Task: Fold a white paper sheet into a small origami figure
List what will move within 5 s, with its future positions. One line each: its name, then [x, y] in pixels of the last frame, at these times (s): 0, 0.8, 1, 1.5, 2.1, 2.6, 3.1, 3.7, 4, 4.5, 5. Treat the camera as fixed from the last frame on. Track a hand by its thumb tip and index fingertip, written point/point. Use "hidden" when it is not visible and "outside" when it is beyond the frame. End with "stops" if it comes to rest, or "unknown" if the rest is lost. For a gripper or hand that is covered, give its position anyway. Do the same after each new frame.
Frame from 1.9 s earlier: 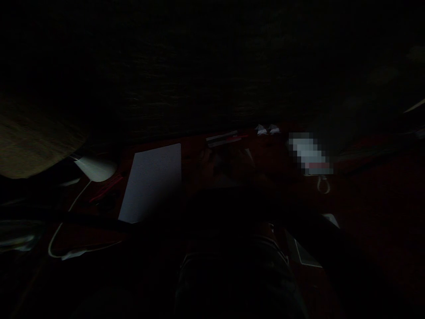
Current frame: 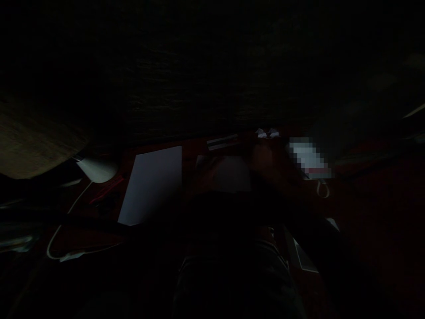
red-handled knife: [226, 144] [233, 143] [238, 141] hidden hidden [248, 191] [247, 194] [249, 195] [250, 196] [250, 196] hidden
left hand: [212, 175]/[225, 159] [226, 182]/[228, 162] [222, 184]/[230, 166] [223, 179]/[220, 159] [221, 178]/[230, 164] [223, 180]/[231, 166] [217, 179]/[232, 164] [220, 178]/[231, 166] [226, 181]/[231, 167] [229, 175]/[231, 168] [231, 173]/[232, 168]
right hand: [246, 151]/[245, 149] [244, 141]/[241, 136] [242, 140]/[239, 137] [261, 153]/[262, 145] [297, 230]/[285, 218] [279, 216]/[275, 202] [277, 215]/[268, 196] [276, 216]/[267, 193] [255, 205]/[247, 179] [211, 169]/[208, 157] [214, 169]/[211, 159]

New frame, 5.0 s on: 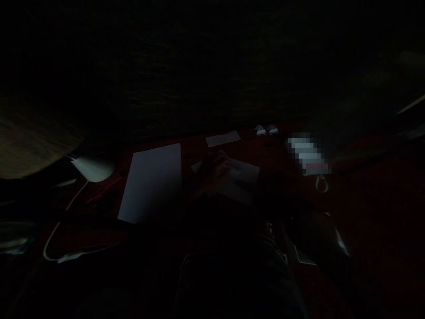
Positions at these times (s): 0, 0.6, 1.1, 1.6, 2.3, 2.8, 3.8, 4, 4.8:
left hand: [231, 170]/[232, 165] [231, 174]/[232, 165] [232, 178]/[230, 158] [232, 178]/[228, 157] [232, 179]/[229, 157] [233, 179]/[229, 157] [233, 179]/[229, 156] [232, 179]/[229, 157] [222, 157]/[221, 153]
right hand: [213, 166]/[210, 156] [269, 199]/[265, 185] [266, 190]/[261, 180] [260, 188]/[248, 177] [268, 186]/[260, 178] [260, 182]/[249, 171] [267, 177]/[260, 165] [268, 178]/[260, 168] [271, 187]/[262, 180]

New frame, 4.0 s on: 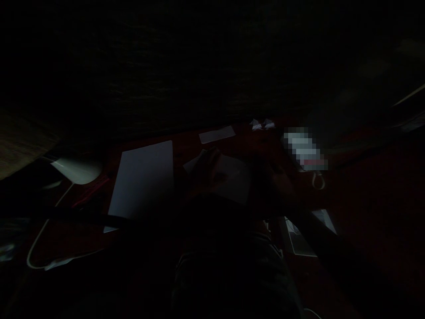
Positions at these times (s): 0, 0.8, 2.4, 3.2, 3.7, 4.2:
left hand: [227, 177]/[223, 154] [216, 154]/[215, 150] [219, 169]/[213, 151] [217, 165]/[213, 155] [219, 170]/[213, 160] [207, 154]/[201, 154]
right hand: [264, 175]/[255, 165] [267, 185]/[258, 177] unknown

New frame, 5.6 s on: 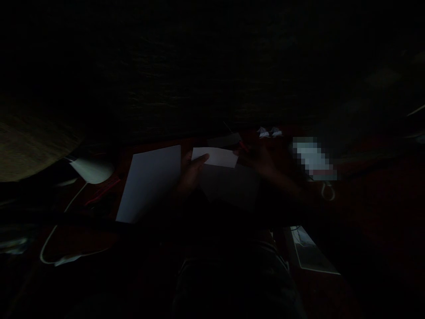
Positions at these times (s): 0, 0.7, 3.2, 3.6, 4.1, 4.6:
white paper strip: [215, 157] [228, 141] [223, 141] stops
red-handled knife: [240, 142] hidden [240, 148] [227, 152] stops
red knife sheath: [104, 192] [104, 192] [136, 163] [190, 150] [191, 151] [193, 149]
left hand: [209, 154]/[203, 153] [205, 158]/[205, 157] [143, 153]/[139, 153] [192, 155]/[193, 143] stops

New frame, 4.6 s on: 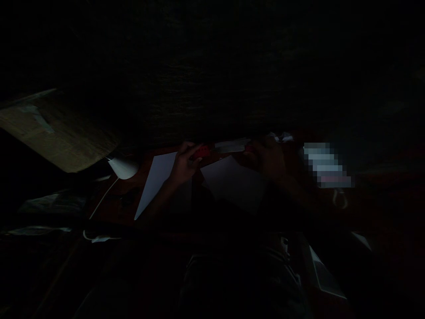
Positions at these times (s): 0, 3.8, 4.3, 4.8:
red-handled knife: [234, 153] [138, 171] stops
red knife sheath: [203, 152] [144, 164] stops
right hand: [244, 151]/[246, 147] [247, 157]/[241, 157] stops

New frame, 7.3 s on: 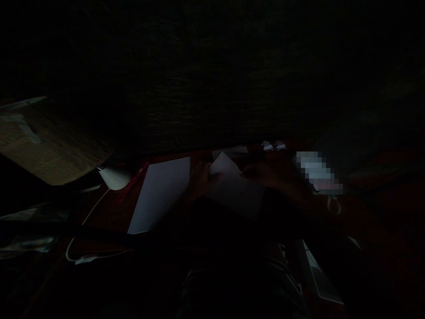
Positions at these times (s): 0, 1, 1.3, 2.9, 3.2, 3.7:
white paper sheet: [227, 178] [217, 161] [216, 160] [213, 155] [224, 164] [227, 168]
white backing paper sheet: [240, 199] [240, 199] [240, 199] [234, 185] [236, 191] [236, 191]
left hand: [220, 175]/[213, 166] [205, 160]/[204, 160] [204, 160]/[204, 160] [203, 159]/[203, 153] [213, 165]/[211, 161] [216, 169]/[215, 164]
right hand: [236, 176]/[242, 178] [238, 172]/[240, 173] [239, 169]/[244, 172] [244, 178]/[240, 174] [248, 159]/[251, 170] [242, 166]/[243, 170]

